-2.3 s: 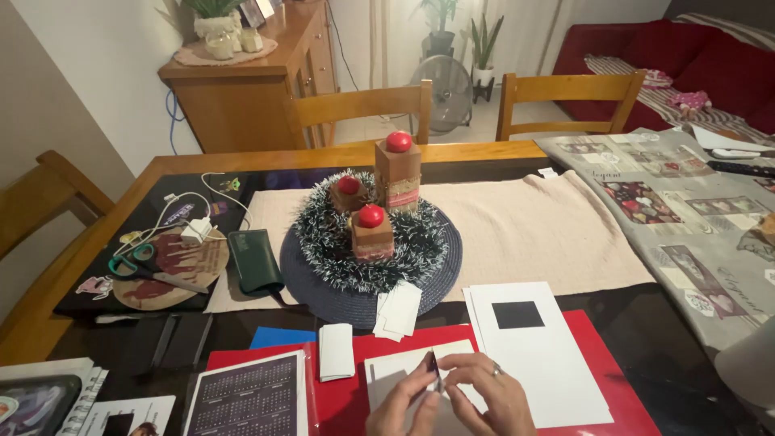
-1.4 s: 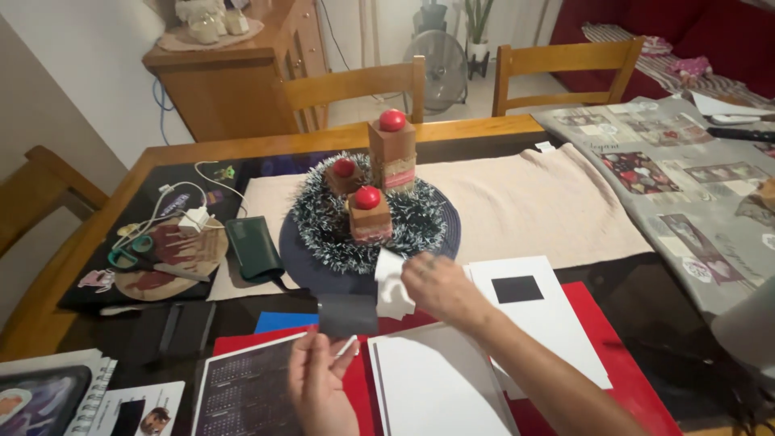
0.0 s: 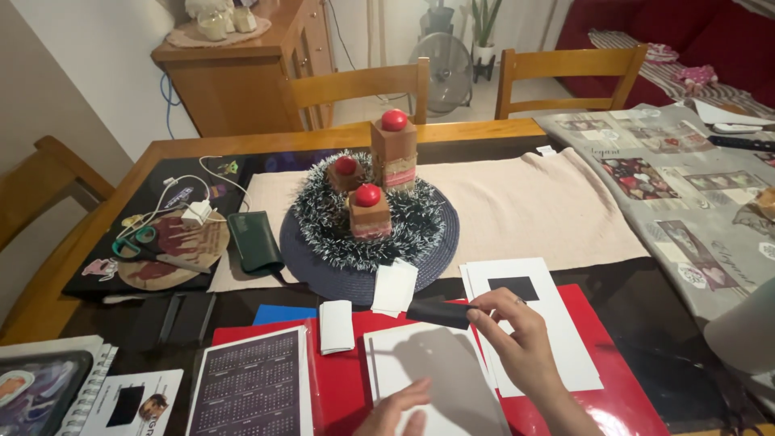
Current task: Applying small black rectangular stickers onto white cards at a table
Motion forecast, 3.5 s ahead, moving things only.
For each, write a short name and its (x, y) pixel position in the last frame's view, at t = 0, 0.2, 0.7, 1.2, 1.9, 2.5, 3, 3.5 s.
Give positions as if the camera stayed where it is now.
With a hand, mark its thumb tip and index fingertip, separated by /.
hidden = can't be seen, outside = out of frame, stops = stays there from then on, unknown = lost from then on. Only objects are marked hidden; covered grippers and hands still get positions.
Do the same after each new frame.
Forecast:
black rectangular sticker: (440, 314) (439, 312) (465, 302) (453, 322) (428, 364) stops
left hand: (422, 412)/(429, 396) (441, 415)/(439, 398) outside/(433, 412) outside/(429, 410) outside/(429, 413) stops
right hand: (472, 313)/(470, 313) (472, 309)/(467, 311) (500, 299)/(498, 309) (480, 312)/(488, 327) (450, 345)/(456, 360) (444, 344)/(455, 361) (444, 344)/(451, 362) (442, 348)/(456, 358)

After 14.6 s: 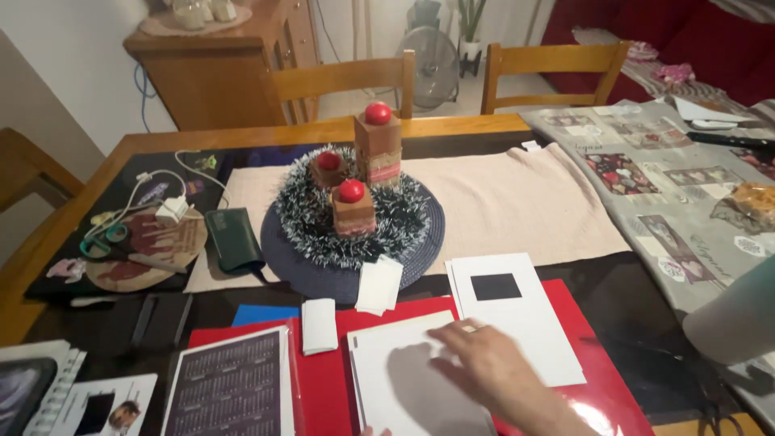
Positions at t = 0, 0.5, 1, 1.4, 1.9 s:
right hand: (429, 362)/(428, 334) (402, 392)/(382, 361) (392, 380)/(385, 359) (391, 374)/(385, 360) (399, 376)/(403, 326)

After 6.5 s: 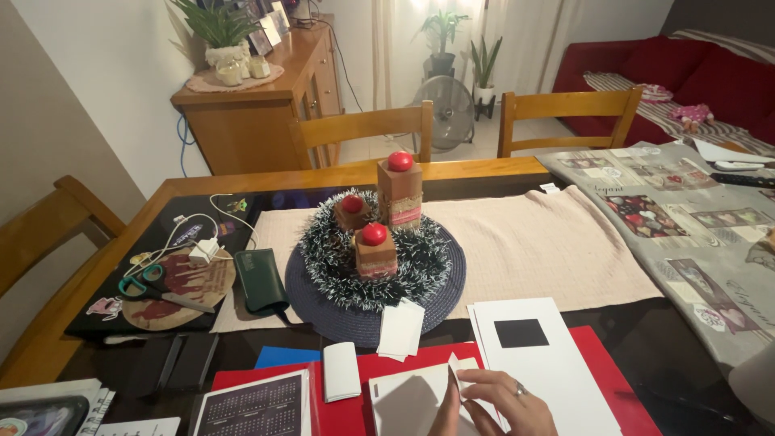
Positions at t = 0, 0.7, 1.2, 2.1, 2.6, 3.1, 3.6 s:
black rectangular sticker: (452, 385) (434, 390) (434, 392) (376, 413) (388, 415) (400, 417) (421, 417)
white sticker backing paper: (455, 373) (447, 385) (448, 388) (418, 291) (344, 329) stops
right hand: (470, 402)/(462, 398) (452, 415)/(459, 423) (456, 413)/(465, 427) (429, 314)/(428, 309) (398, 331)/(372, 318) (427, 424)/(440, 414) (460, 402)/(463, 400)

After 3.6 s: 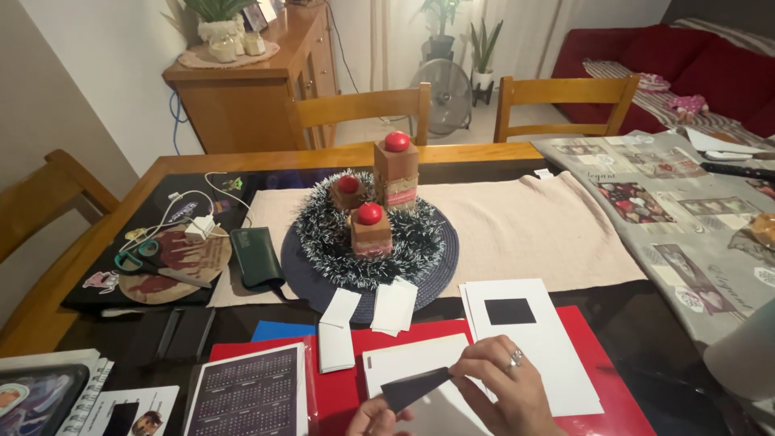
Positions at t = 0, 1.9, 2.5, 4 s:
black rectangular sticker: (415, 388) (450, 335) (453, 392) (422, 378)
left hand: (390, 411)/(397, 397) outside outside outside
right hand: (454, 370)/(457, 369) (486, 331)/(482, 334) (475, 366)/(474, 372) (444, 359)/(447, 362)

